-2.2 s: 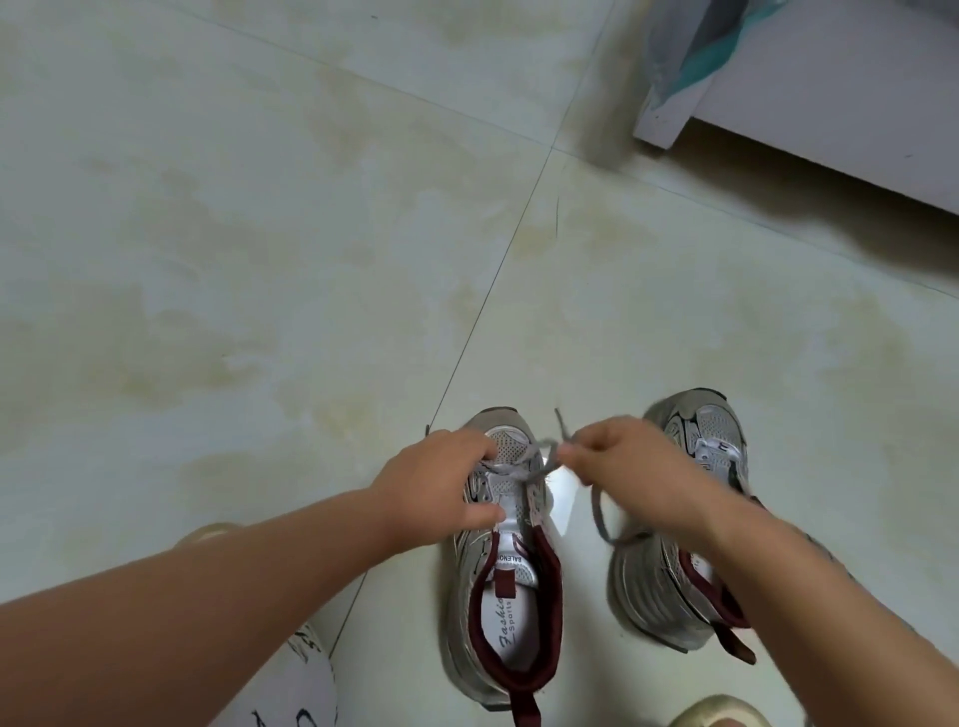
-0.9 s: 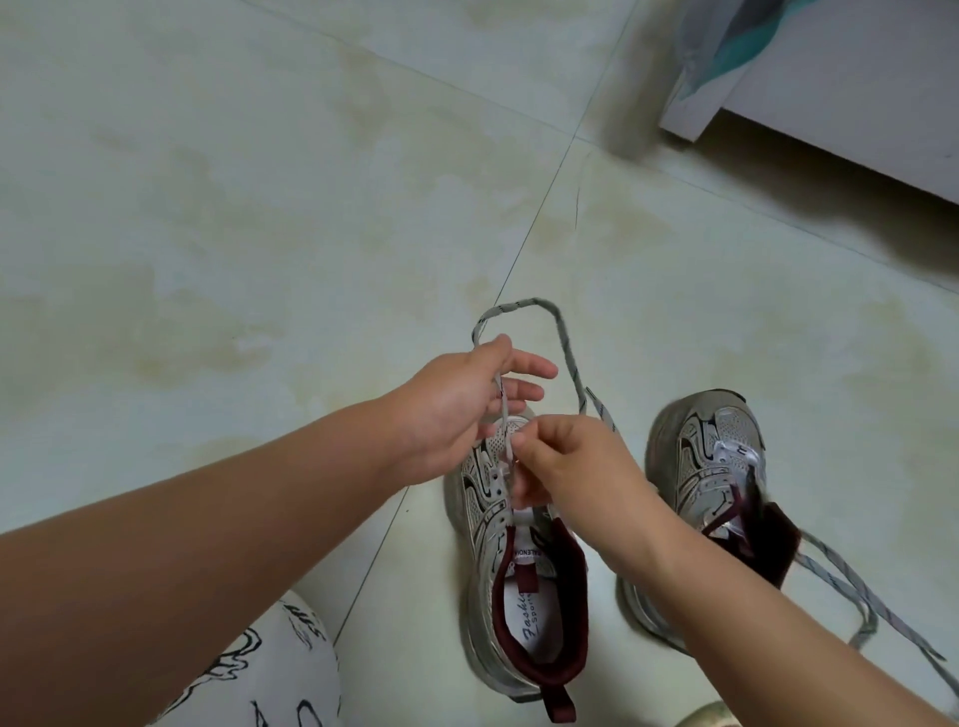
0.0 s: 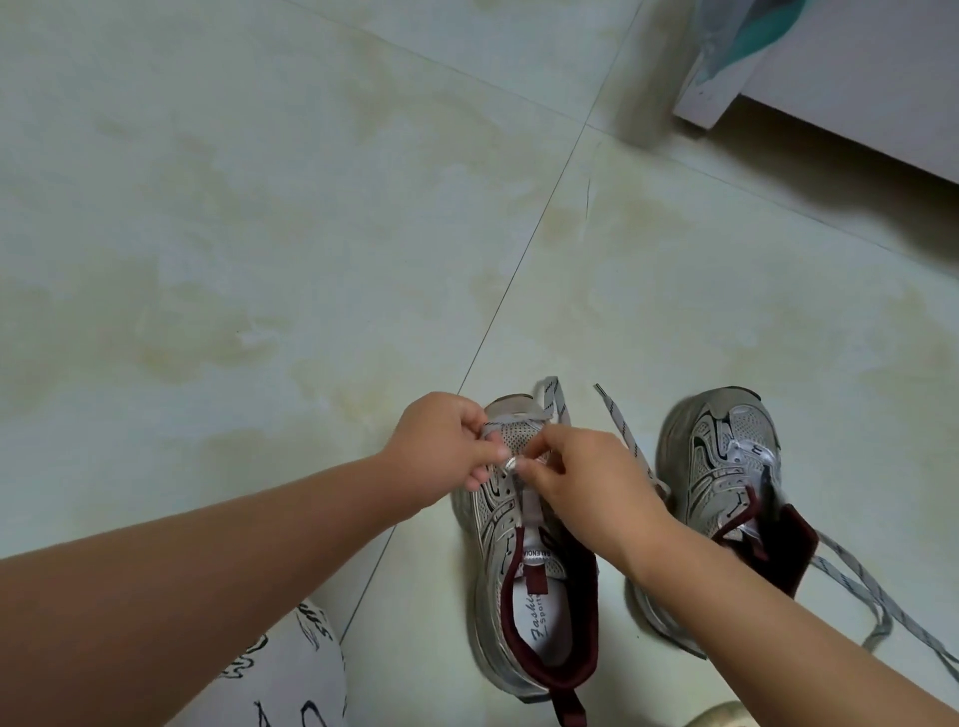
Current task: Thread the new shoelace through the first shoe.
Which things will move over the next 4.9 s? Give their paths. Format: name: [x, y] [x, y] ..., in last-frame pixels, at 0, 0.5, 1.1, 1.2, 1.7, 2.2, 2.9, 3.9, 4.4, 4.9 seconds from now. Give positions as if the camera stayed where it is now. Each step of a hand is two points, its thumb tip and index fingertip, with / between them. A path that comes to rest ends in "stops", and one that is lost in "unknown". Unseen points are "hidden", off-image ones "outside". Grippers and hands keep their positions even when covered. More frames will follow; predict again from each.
gray patterned shoelace: [548, 393] [559, 391] [554, 390] [555, 387] [556, 384] [560, 391] [674, 477] [563, 471] [662, 573] outside
gray sneaker with maroon lining: [527, 552] [531, 546] [530, 550] [531, 550] [530, 548] [557, 555] [542, 541] [517, 552] stops
left hand: [505, 451]/[497, 451] [489, 450]/[471, 465] [498, 453]/[478, 457] [501, 458]/[478, 464] [513, 494]/[493, 478] [566, 523]/[527, 478] [516, 482]/[495, 435] [535, 445]/[536, 446] [774, 259]/[761, 382] unknown
right hand: [510, 450]/[519, 458] [530, 452]/[521, 455] [520, 469]/[518, 460] [517, 471]/[516, 460] [512, 464]/[498, 450] [540, 464]/[549, 483] [847, 302]/[861, 328] [553, 480]/[605, 512] [895, 334]/outside unknown

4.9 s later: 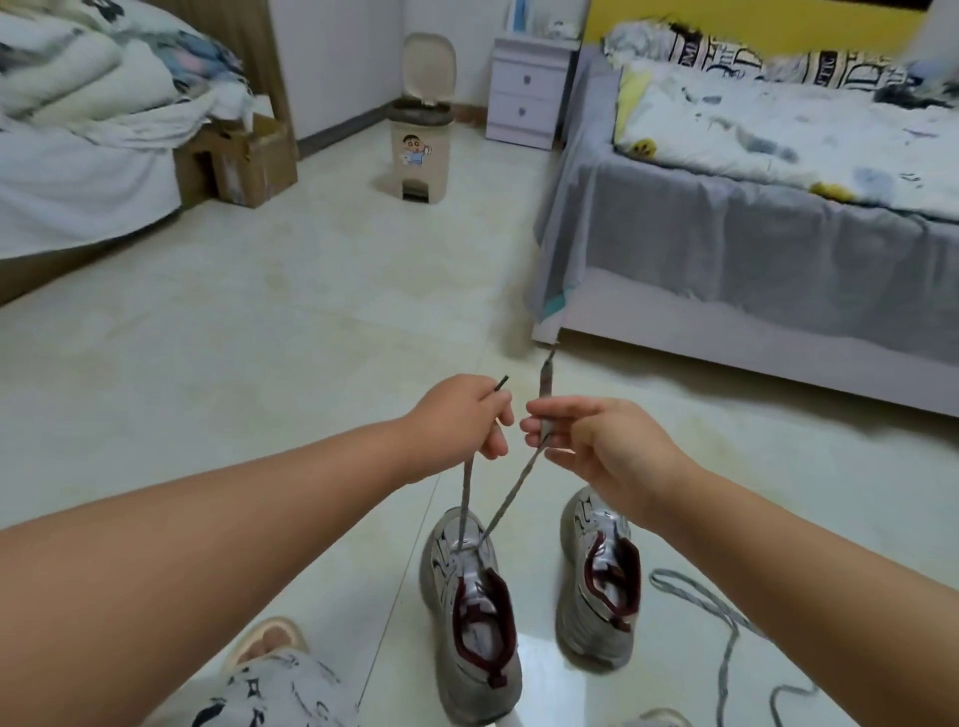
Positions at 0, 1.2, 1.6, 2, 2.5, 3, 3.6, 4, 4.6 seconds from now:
gray patterned shoelace: [502, 507] [415, 610] [440, 639] [442, 641] [445, 645] [445, 639] [401, 568] [405, 553] [419, 519]
gray sneaker with maroon lining: [470, 609] [470, 609] [471, 608] [469, 605] [471, 609] [470, 603] [466, 615] [464, 617] [455, 597]
left hand: [502, 391]/[512, 422] [439, 517]/[432, 533] [468, 568]/[447, 565] [467, 568]/[452, 564] [467, 571]/[452, 563] [469, 561]/[453, 561] [466, 567]/[462, 540] [468, 550]/[462, 562] [465, 446]/[470, 464]
right hand: [569, 454]/[524, 419] [496, 519]/[495, 525] [475, 534]/[476, 541] [457, 522]/[453, 520] [449, 546]/[444, 547] [461, 540]/[462, 518] [477, 575]/[479, 546] [489, 562]/[487, 547] [451, 531]/[467, 536]

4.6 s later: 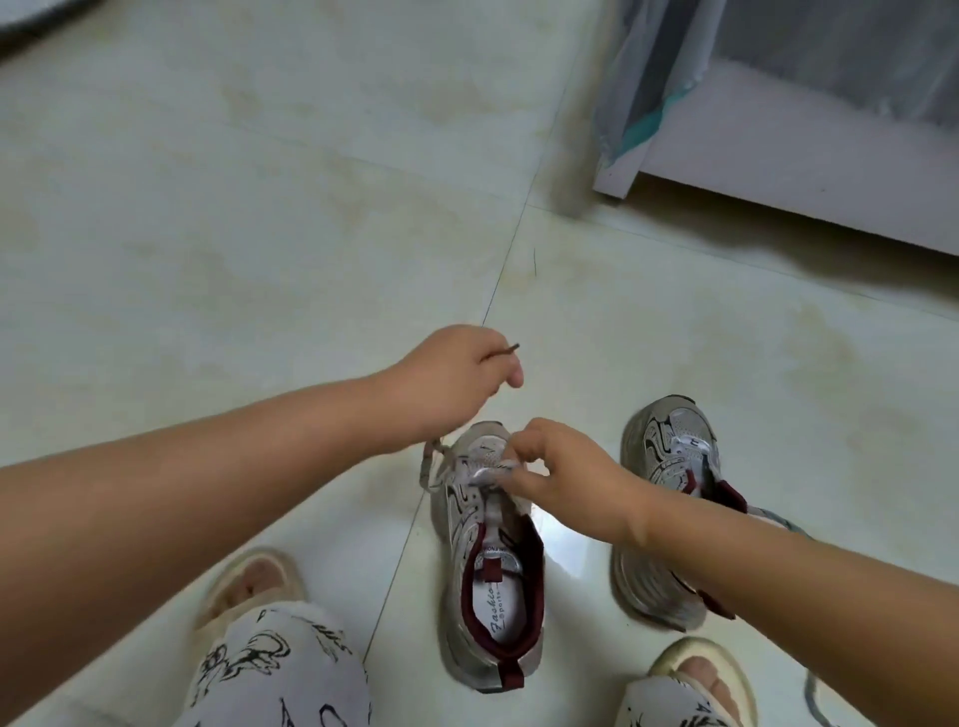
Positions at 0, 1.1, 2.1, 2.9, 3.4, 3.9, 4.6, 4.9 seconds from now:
gray patterned shoelace: [437, 465] [578, 481] [426, 488] [519, 493] [512, 495] [491, 476] [513, 490] [488, 450]
left hand: [513, 356]/[522, 386] [728, 193]/[716, 218] [341, 381]/[344, 387] [502, 495]/[507, 479] [510, 482]/[499, 477] [491, 471]/[496, 473] [489, 477]/[487, 474] [485, 452]/[481, 450]
right hand: [487, 478]/[510, 486] [615, 265]/[565, 286] [656, 316]/[641, 343] [528, 475]/[527, 484] [512, 483]/[525, 479] [513, 497]/[529, 455] [509, 501]/[521, 462] [517, 494]/[531, 461]

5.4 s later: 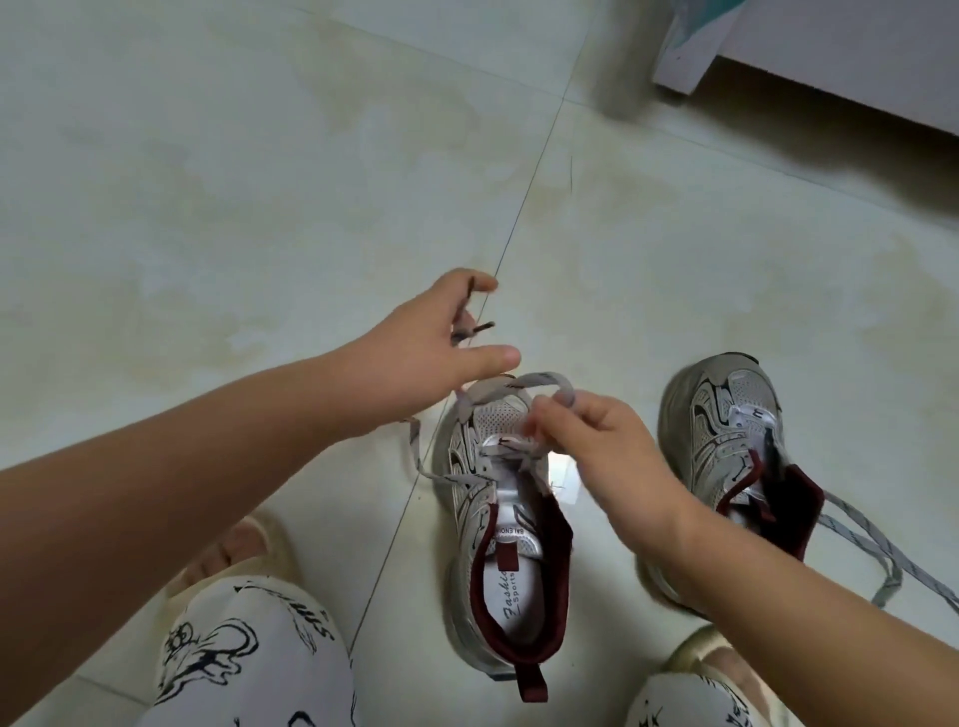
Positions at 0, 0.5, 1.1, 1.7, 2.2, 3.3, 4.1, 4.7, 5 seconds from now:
gray patterned shoelace: [509, 387] [465, 483] [485, 457] [499, 459] [481, 461] [557, 420] [485, 459] [509, 460] [512, 461]
left hand: [523, 345]/[515, 300] [453, 378]/[434, 392] [474, 447]/[466, 459] [494, 465]/[465, 457] [495, 485]/[471, 459] [492, 468]/[505, 461] [371, 349]/[369, 318] [492, 464]/[488, 464] [523, 468]/[510, 469]
right hand: [526, 400]/[529, 442] [547, 461]/[521, 447] [504, 457]/[482, 452] [492, 463]/[479, 460] [519, 466]/[513, 477] [654, 332]/[674, 380] [551, 454]/[532, 455] [534, 444]/[525, 451] [530, 450]/[520, 461]

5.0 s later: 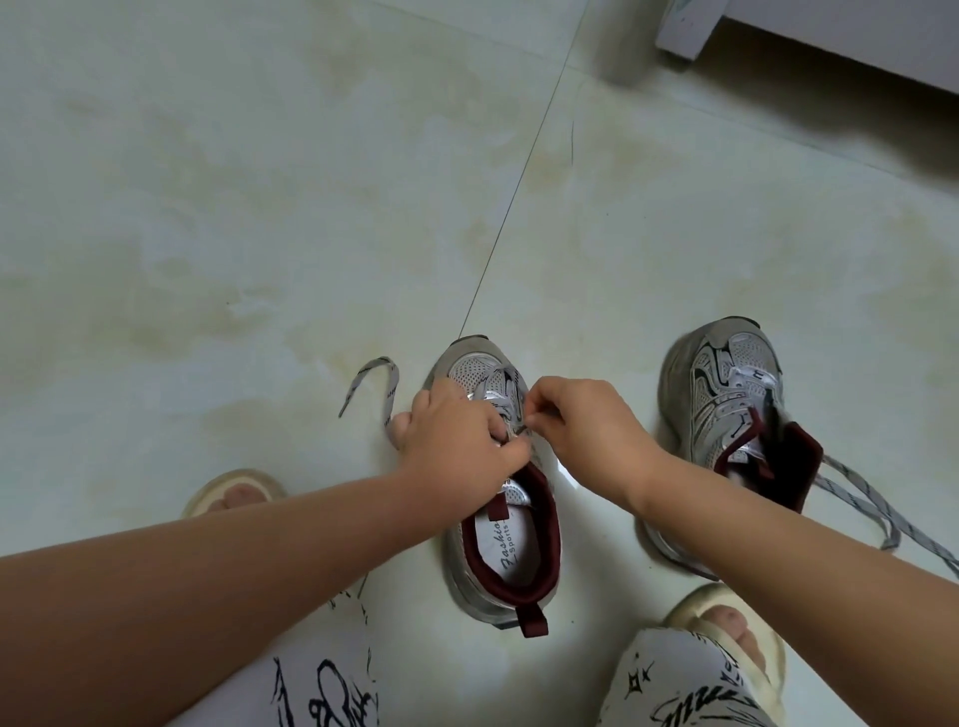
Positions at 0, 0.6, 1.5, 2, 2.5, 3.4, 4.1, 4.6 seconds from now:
gray patterned shoelace: [512, 420] [521, 430] [478, 421] [527, 426] [520, 388] [502, 413] [493, 398] [493, 400]
left hand: [523, 426]/[510, 429] [499, 434]/[504, 442] [478, 359]/[470, 378] [472, 389]/[482, 360] [482, 378]/[505, 360] [450, 433]/[451, 436] [483, 442]/[468, 438] [471, 458]/[458, 443]
right hand: [530, 410]/[520, 420] [505, 442]/[525, 421] [517, 444]/[518, 394] [587, 360]/[581, 394] [498, 420]/[507, 352] [517, 403]/[545, 385] [487, 437]/[480, 444] [554, 325]/[559, 328]

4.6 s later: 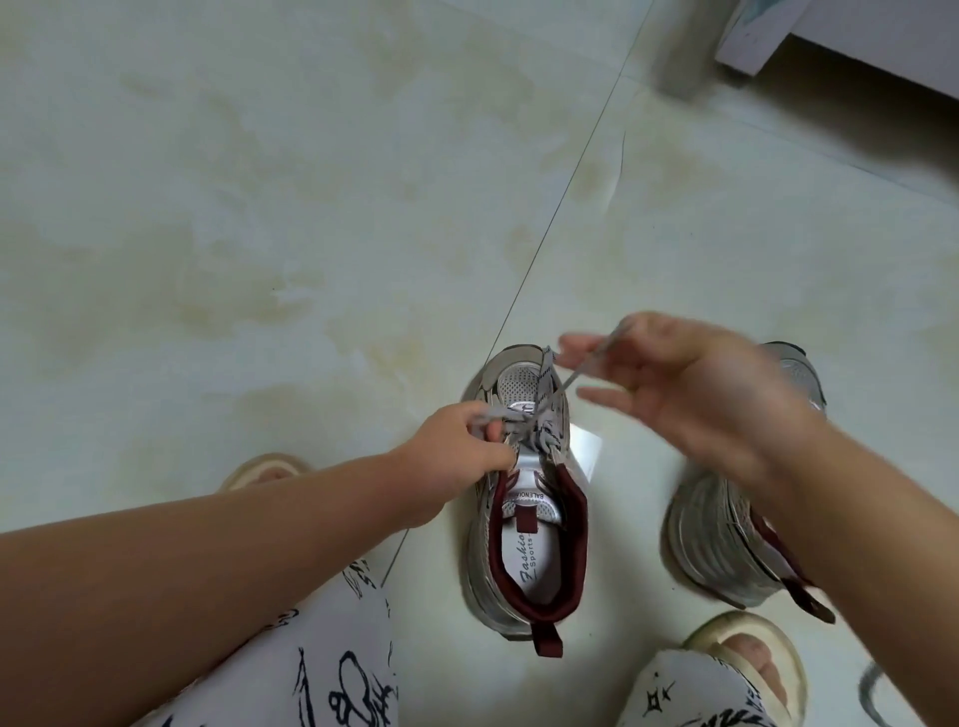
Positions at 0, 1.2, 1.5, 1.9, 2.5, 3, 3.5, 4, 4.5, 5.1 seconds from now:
gray patterned shoelace: [536, 408] [585, 365] [593, 408] [538, 424] [589, 455] [564, 437] [558, 423] [559, 425] [556, 425] [559, 453]
left hand: [504, 463]/[495, 447] [569, 398]/[566, 393] [582, 421]/[575, 450] [443, 297]/[455, 302] [549, 453]/[564, 446] [534, 451]/[541, 438] [595, 458]/[547, 466] [554, 449]/[553, 443] [544, 449]/[551, 439] [542, 439]/[535, 447]
right hand: [609, 339]/[616, 343] [603, 336]/[604, 356] [632, 369]/[627, 380] [619, 399]/[607, 402] [614, 426]/[606, 434] [596, 451]/[591, 462] [593, 470]/[603, 470] [588, 465]/[609, 481] [566, 437]/[573, 434] [553, 462]/[578, 436]

